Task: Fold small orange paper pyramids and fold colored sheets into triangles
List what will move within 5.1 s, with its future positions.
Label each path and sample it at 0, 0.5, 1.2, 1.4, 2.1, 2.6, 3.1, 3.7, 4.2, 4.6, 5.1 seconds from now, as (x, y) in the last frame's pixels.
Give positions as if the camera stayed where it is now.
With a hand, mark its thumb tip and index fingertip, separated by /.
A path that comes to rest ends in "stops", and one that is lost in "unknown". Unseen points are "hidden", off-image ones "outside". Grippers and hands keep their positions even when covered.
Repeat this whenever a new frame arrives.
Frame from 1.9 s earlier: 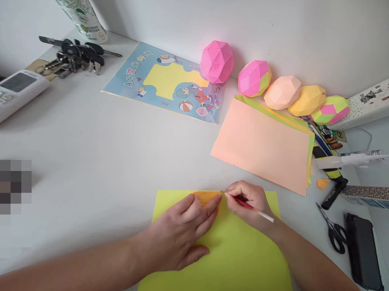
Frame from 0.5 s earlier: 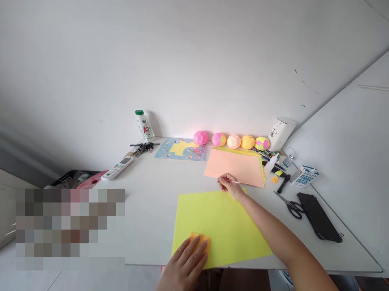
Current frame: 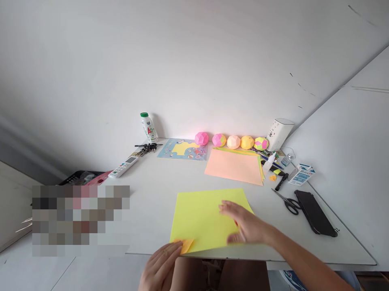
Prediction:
yellow-green paper sheet: (214, 217) (221, 216) (219, 198) stops
folded orange paper rectangle: (184, 246) (189, 239) (195, 219) (191, 218) (187, 217) stops
thin red pen refill: (236, 224) (237, 226) (233, 210) (209, 219) (201, 219) stops
left hand: (169, 259)/(183, 248) (176, 249)/(190, 242) (184, 227)/(195, 220) (176, 209)/(185, 206) (180, 216)/(185, 217) (179, 214)/(184, 213) (179, 215)/(183, 213) (179, 217)/(183, 210) (178, 217)/(181, 212) (179, 216)/(182, 216) (178, 216)/(183, 215)
right hand: (226, 241)/(219, 212) (236, 224)/(228, 226) (224, 214)/(221, 207) (200, 217)/(196, 216) (192, 225)/(190, 217) (192, 222)/(189, 217) (192, 222)/(189, 217) (192, 222)/(189, 217) (192, 222)/(189, 217) (193, 222)/(188, 217) (196, 220)/(187, 219)

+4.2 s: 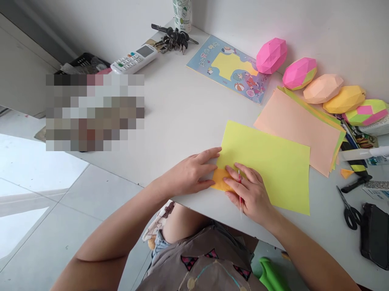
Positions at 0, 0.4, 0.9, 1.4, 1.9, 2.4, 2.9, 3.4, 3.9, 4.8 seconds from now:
left hand: (214, 178)/(218, 173) (215, 178)/(217, 178) (215, 178)/(219, 177) (215, 177)/(219, 175) (214, 174)/(220, 173) (204, 173)/(218, 176) (206, 173)/(215, 178) (203, 174)/(215, 179) (202, 176)/(215, 179) (205, 180)/(214, 181)

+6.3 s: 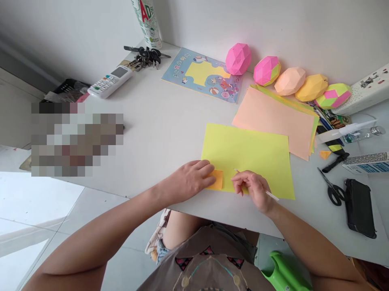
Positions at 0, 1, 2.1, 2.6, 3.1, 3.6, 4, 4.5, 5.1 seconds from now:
folded orange paper rectangle: (215, 179) (216, 177) (215, 178) (214, 181) (214, 177) (242, 186) (236, 183) (233, 181) (233, 181)
thin red pen refill: (257, 186) (243, 204) (243, 203) (250, 189) (258, 187) (260, 187) (256, 188) (253, 189) (252, 189)
left hand: (207, 177)/(209, 181) (208, 181)/(220, 183) (205, 180)/(221, 183) (205, 176)/(220, 179) (207, 169)/(216, 165) (223, 169)/(227, 168) (230, 175)/(224, 174) (227, 177)/(225, 173) (226, 179)/(225, 176)
right hand: (249, 176)/(233, 182) (227, 197)/(231, 200) (227, 197)/(232, 202) (231, 184)/(238, 187) (246, 176)/(239, 179) (248, 184)/(252, 188) (245, 183)/(245, 187) (241, 181)/(240, 183) (239, 179)/(237, 182)

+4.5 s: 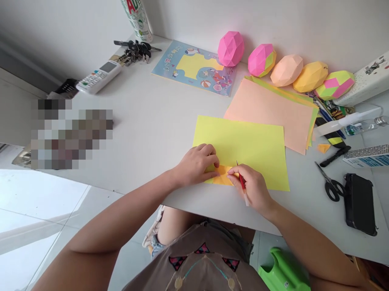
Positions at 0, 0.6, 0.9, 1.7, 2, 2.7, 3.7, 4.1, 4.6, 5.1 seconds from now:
thin red pen refill: (243, 184) (241, 183) (241, 182) (240, 183) (241, 183) (247, 181) (246, 182) (264, 179) (265, 198) (261, 196)
left hand: (217, 171)/(215, 167) (216, 173)/(215, 170) (216, 173)/(215, 170) (216, 173)/(215, 170) (218, 174)/(217, 176) (210, 177)/(228, 188) (209, 175)/(232, 185) (211, 178)/(232, 185) (214, 181)/(234, 185) (216, 182)/(233, 184)
right hand: (231, 175)/(230, 177) (229, 173)/(227, 176) (229, 173)/(227, 176) (228, 173)/(226, 176) (228, 174)/(227, 176) (235, 172)/(234, 177) (236, 173)/(233, 179) (245, 170)/(240, 177) (245, 187)/(246, 190) (242, 187)/(249, 194)

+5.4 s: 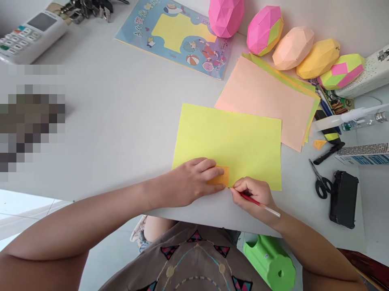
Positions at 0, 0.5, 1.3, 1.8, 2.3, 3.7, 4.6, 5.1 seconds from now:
yellow-green paper sheet: (229, 146) (229, 146) (229, 146) (231, 150) (210, 154) (182, 165) stops
folded orange paper rectangle: (219, 177) (219, 178) (218, 178) (215, 175) (181, 149) (238, 150) (244, 143) (243, 145)
thin red pen refill: (253, 201) (253, 201) (253, 201) (284, 179) (253, 162) (255, 170) (262, 166) (263, 166)
left hand: (205, 184)/(223, 187) (204, 185)/(223, 187) (201, 183)/(223, 187) (214, 176)/(213, 158) (187, 153)/(177, 151) (231, 145)/(234, 148) (232, 173)/(250, 150) (233, 169)/(247, 150)
right hand: (233, 190)/(239, 198) (232, 191)/(239, 198) (232, 191)/(239, 199) (272, 163)/(257, 168) (238, 172)/(237, 165) (250, 164)/(239, 159) (253, 157)/(246, 152) (258, 158)/(248, 154)

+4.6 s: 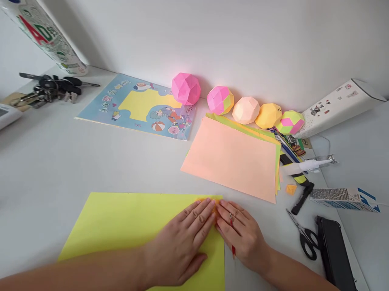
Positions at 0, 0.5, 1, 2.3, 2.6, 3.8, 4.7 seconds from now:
thin red pen refill: (233, 238) (234, 238) (234, 236) (245, 223) (245, 226) stops
right hand: (223, 224)/(214, 220) (228, 226)/(217, 220) (229, 222)/(217, 219) (230, 211)/(224, 212) (227, 214)/(224, 215) stops

